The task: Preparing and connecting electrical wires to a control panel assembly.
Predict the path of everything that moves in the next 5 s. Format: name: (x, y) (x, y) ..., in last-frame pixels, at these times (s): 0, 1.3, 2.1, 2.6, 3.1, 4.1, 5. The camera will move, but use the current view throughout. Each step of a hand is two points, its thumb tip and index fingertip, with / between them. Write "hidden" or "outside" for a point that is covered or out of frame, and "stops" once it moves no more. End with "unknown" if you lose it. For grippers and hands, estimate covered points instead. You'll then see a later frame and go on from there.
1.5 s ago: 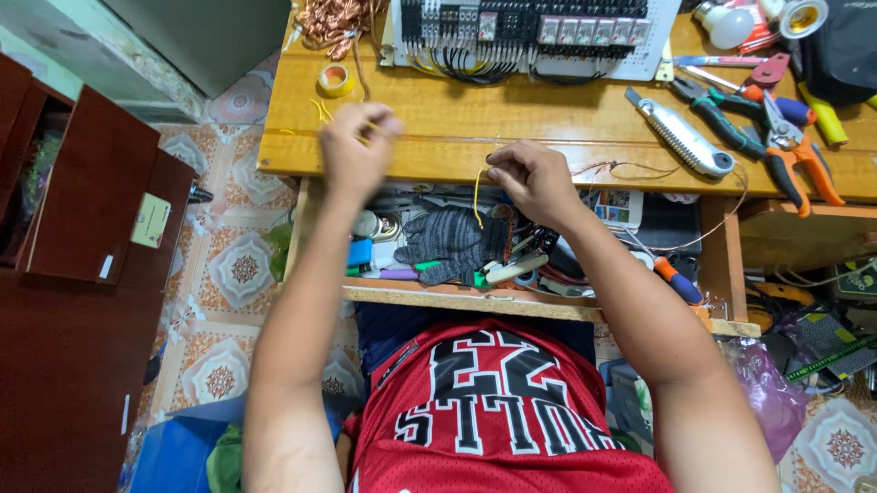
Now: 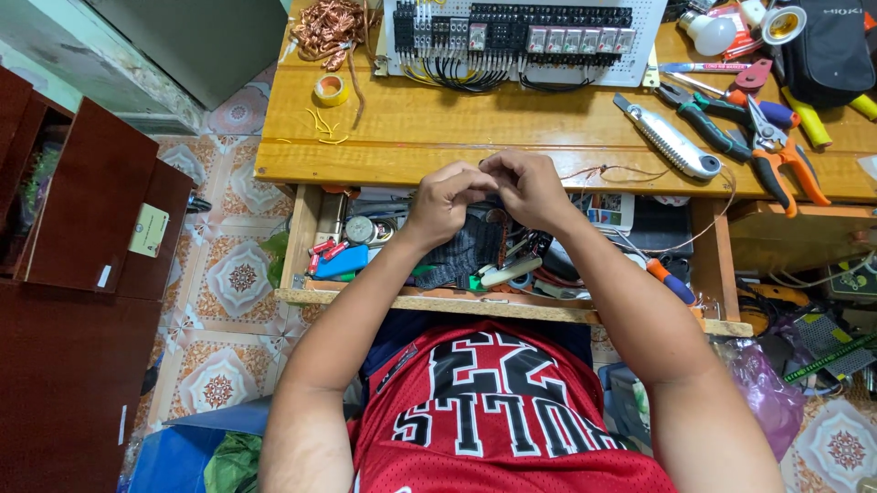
long thin copper wire: (586, 171) (585, 171) (580, 171) (580, 171) (574, 176) (571, 176) (565, 177)
short yellow insulation piece: hidden (448, 204) (435, 202) (455, 206) (454, 215) (451, 211) (434, 228)
left hand: (488, 189)/(498, 188) (436, 204)/(443, 201) (453, 212)/(447, 197) (455, 206)/(457, 202) (440, 200)/(433, 201) (432, 193)/(415, 176) (441, 228)/(430, 234)
right hand: (487, 179)/(482, 176) (478, 180)/(480, 176) (451, 205)/(457, 206) (451, 215)/(464, 216) (452, 217)/(468, 222) (453, 214)/(467, 217) (451, 220)/(457, 223)

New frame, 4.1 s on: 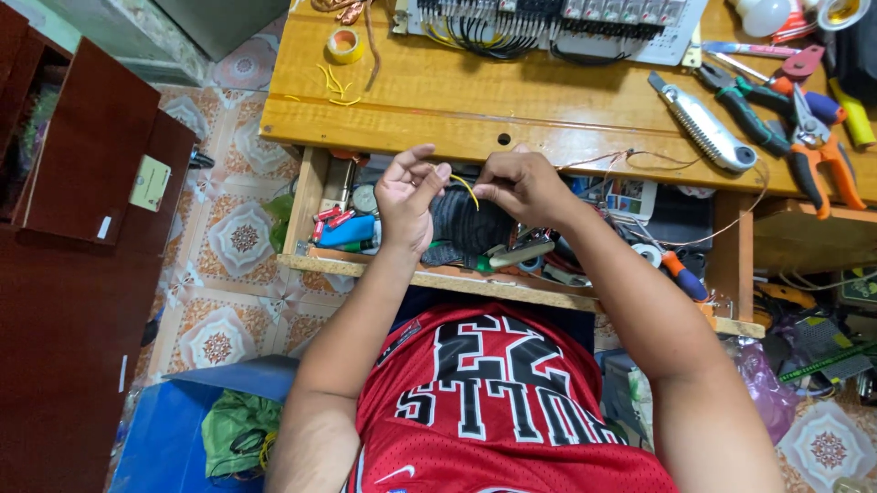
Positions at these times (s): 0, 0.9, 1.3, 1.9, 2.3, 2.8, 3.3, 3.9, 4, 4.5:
long thin copper wire: (598, 159) (590, 159) (585, 154) (580, 155) (582, 154) (591, 155) stops
short yellow insulation piece: (466, 186) (447, 203) (386, 159) (297, 95) (305, 98) stops
left hand: (447, 166)/(430, 146) (453, 204)/(441, 210) (367, 205)/(362, 216) (295, 112)/(295, 111) (400, 125)/(396, 116) (452, 182)/(452, 172) (441, 173)/(442, 168) (435, 160)/(430, 157) (432, 154)/(429, 155) (424, 146)/(425, 147)
right hand: (468, 191)/(482, 194) (465, 196)/(471, 200) (473, 191)/(478, 192) (469, 184)/(474, 185) (473, 173)/(474, 171) (474, 172)/(475, 166) (470, 177)/(471, 174) (467, 184)/(472, 180) stops

